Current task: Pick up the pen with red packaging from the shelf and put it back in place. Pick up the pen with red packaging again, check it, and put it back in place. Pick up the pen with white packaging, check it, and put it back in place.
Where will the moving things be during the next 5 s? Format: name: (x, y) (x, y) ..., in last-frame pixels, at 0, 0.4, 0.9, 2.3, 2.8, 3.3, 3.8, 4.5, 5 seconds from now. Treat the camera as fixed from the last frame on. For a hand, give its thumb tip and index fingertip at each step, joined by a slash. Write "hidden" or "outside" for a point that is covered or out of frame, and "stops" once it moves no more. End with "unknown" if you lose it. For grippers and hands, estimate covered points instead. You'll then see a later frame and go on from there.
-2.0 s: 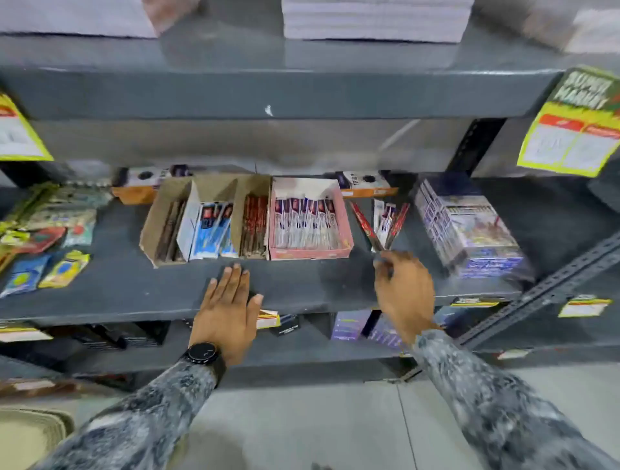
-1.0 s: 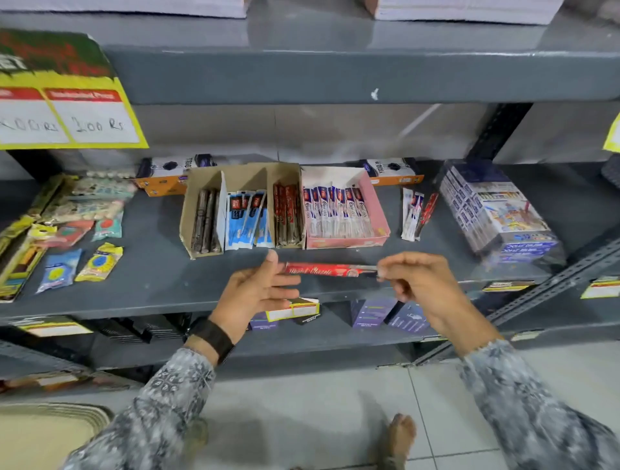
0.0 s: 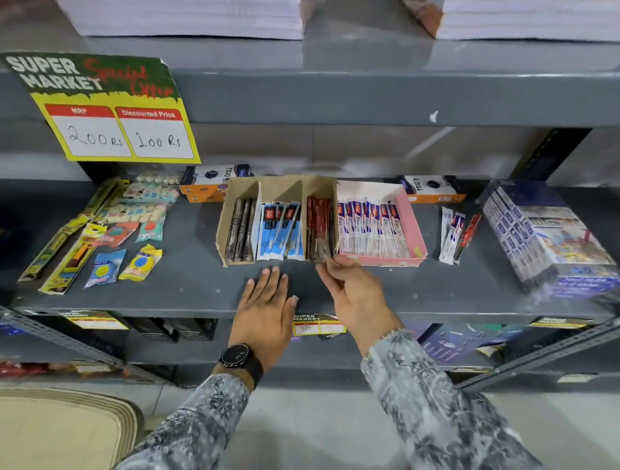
pen in red packaging: (467, 236) (467, 236) (472, 233) (337, 301) (338, 274) (318, 222) hidden hidden hidden
pen in white packaging: (452, 237) (452, 237) (452, 237) (452, 237) (452, 237) (452, 237) (457, 227) (461, 227) (342, 288)
left hand: (291, 297)/(281, 275) (292, 299)/(281, 275) (292, 299)/(281, 277) (307, 297)/(310, 285) (291, 294)/(287, 272) (292, 299)/(289, 277) (293, 299)/(288, 277) (292, 294)/(290, 275) (304, 285)/(308, 280)
right hand: (324, 269)/(330, 260) (462, 277)/(454, 265) (461, 252)/(487, 261) (377, 291)/(375, 284) (353, 309)/(356, 309) (355, 286)/(354, 272) (444, 253)/(465, 263) (473, 253)/(473, 249) (379, 282)/(382, 282)

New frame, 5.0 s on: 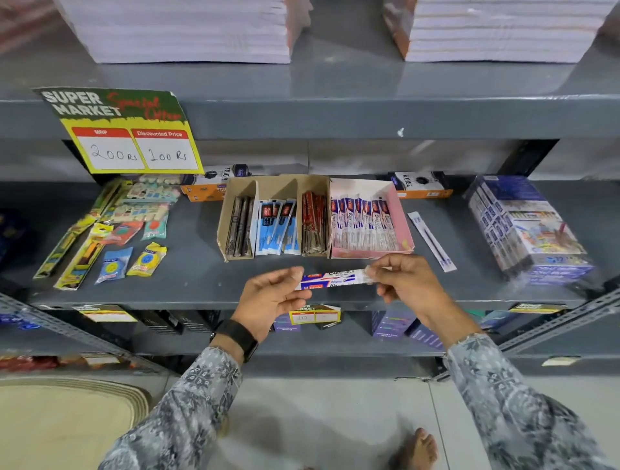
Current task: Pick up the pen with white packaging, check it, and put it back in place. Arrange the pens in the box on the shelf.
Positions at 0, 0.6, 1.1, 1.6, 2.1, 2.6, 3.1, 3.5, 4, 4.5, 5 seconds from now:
pen in white packaging: (334, 279) (369, 225) hidden hidden hidden hidden hidden hidden hidden hidden hidden
pen in white packaging: (432, 241) (432, 241) (434, 233) (367, 222) (314, 299) (323, 291) (367, 235) (360, 207) (379, 212) (374, 216) (371, 212)
left hand: (299, 277)/(303, 272) (297, 295)/(293, 272) (299, 293)/(292, 272) (290, 270)/(295, 273) (292, 304)/(291, 285) (297, 292)/(298, 273) (291, 293)/(286, 269) (292, 292)/(285, 270) (301, 272)/(298, 255) (337, 235)/(330, 208) (336, 238)/(330, 208)
right hand: (368, 273)/(370, 273) (378, 235)/(374, 235) (441, 257)/(450, 261) (392, 258)/(393, 253) (361, 294)/(351, 287) (356, 297)/(360, 292) (393, 259)/(401, 262) (373, 217)/(377, 219) (388, 235)/(387, 236) (375, 238)/(384, 232) (371, 233)/(383, 230)

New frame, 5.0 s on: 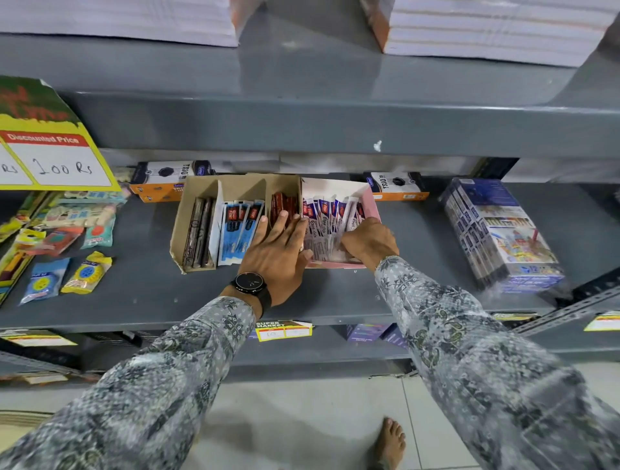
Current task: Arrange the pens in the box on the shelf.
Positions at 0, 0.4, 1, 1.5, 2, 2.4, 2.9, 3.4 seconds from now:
left hand: (307, 249)/(301, 215) (306, 249)/(300, 215) (307, 249)/(300, 215) (306, 249)/(300, 214) (301, 249)/(298, 216) (287, 245)/(281, 211) (232, 257)/(223, 222) (197, 254)/(189, 224)
right hand: (345, 240)/(358, 236) (347, 240)/(358, 235) (330, 243)/(340, 242) (338, 236)/(343, 232) (308, 238)/(319, 210) (313, 216)/(317, 200) (285, 266)/(288, 252) (243, 261)/(240, 247)

